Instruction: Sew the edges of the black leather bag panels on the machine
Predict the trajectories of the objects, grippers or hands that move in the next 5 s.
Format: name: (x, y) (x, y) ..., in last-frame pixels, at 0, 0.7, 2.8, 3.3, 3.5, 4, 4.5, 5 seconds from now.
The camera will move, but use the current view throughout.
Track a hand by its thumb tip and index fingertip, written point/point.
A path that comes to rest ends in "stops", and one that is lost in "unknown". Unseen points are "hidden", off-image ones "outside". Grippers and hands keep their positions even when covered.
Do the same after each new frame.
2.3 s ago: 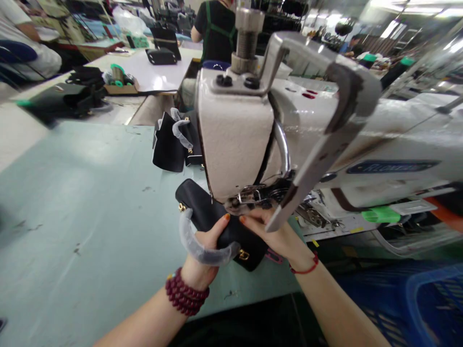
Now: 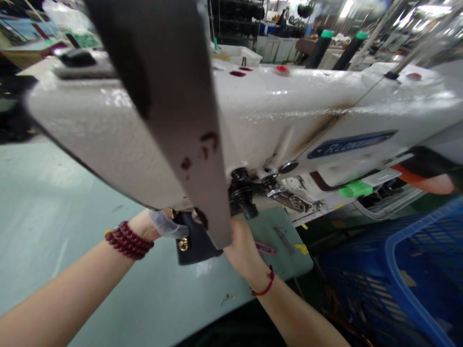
black leather panel with wrapped handle: (195, 238) (185, 240) (174, 213) (173, 222) (172, 226) (170, 236) (165, 245) (168, 256)
left hand: (195, 223)/(195, 206) (203, 245)/(206, 252) (203, 218)/(200, 222) unknown
right hand: (209, 227)/(211, 243) (209, 251)/(209, 262) (209, 237)/(209, 249) (209, 239)/(208, 253) (211, 238)/(212, 255) (223, 224)/(222, 240) (207, 223)/(215, 240) (209, 220)/(211, 234)

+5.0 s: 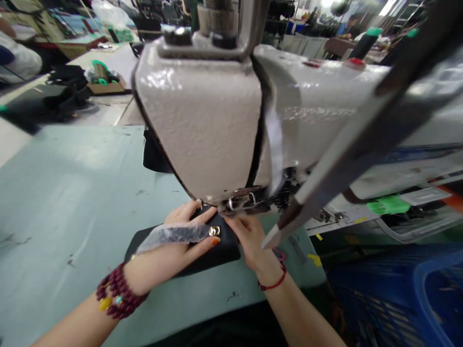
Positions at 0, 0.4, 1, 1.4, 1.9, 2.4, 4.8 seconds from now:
black leather panel with wrapped handle: (184, 245) (185, 243) (180, 242) (173, 244) (172, 238) (181, 236) (199, 222)
left hand: (213, 235)/(214, 211) (214, 233)/(211, 216) (210, 233)/(211, 214) (214, 233)/(216, 215) (215, 227)/(217, 214) (209, 232)/(208, 216) (205, 239)/(204, 230)
right hand: (225, 216)/(225, 230) (228, 218)/(234, 238) (227, 238)/(225, 250) (230, 225)/(225, 245) (227, 217)/(224, 239) (245, 229)/(229, 252) (227, 212)/(227, 234)

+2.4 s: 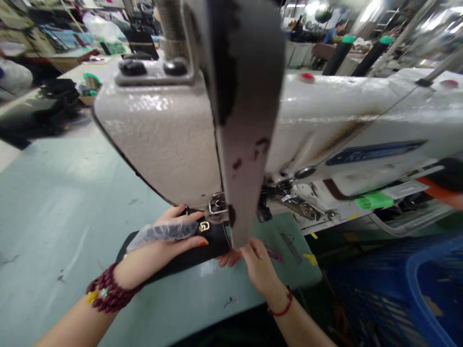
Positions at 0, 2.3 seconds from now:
black leather panel with wrapped handle: (174, 243) (192, 227)
left hand: (202, 237)/(202, 221) (198, 245)/(197, 236)
right hand: (237, 232)/(223, 256) (220, 216)/(221, 238)

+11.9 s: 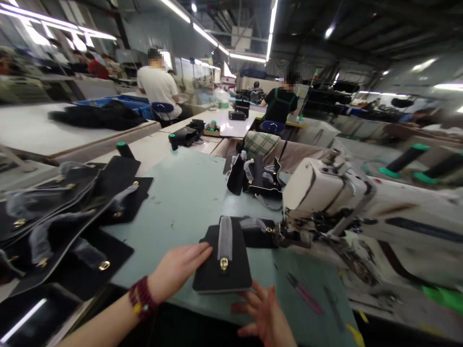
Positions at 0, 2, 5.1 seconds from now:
black leather panel with wrapped handle: (224, 254) (252, 228) (240, 236)
right hand: (271, 282)/(241, 282) (281, 242)/(276, 256) (283, 243)/(275, 258)

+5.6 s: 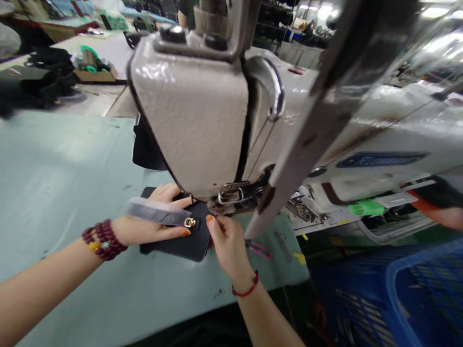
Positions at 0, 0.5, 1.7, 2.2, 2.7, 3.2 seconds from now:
black leather panel with wrapped handle: (176, 224) (174, 241) (183, 236) stops
pink thread snips: (259, 249) (259, 249) (254, 252) (183, 219) (257, 239) (265, 245)
left hand: (187, 230)/(194, 207) (197, 236)/(200, 203) (112, 183)/(111, 193) unknown
right hand: (210, 217)/(217, 237) (216, 216)/(227, 233) (257, 248)/(254, 241) (196, 219)/(199, 226) (264, 240)/(261, 235) (215, 229)/(214, 240)

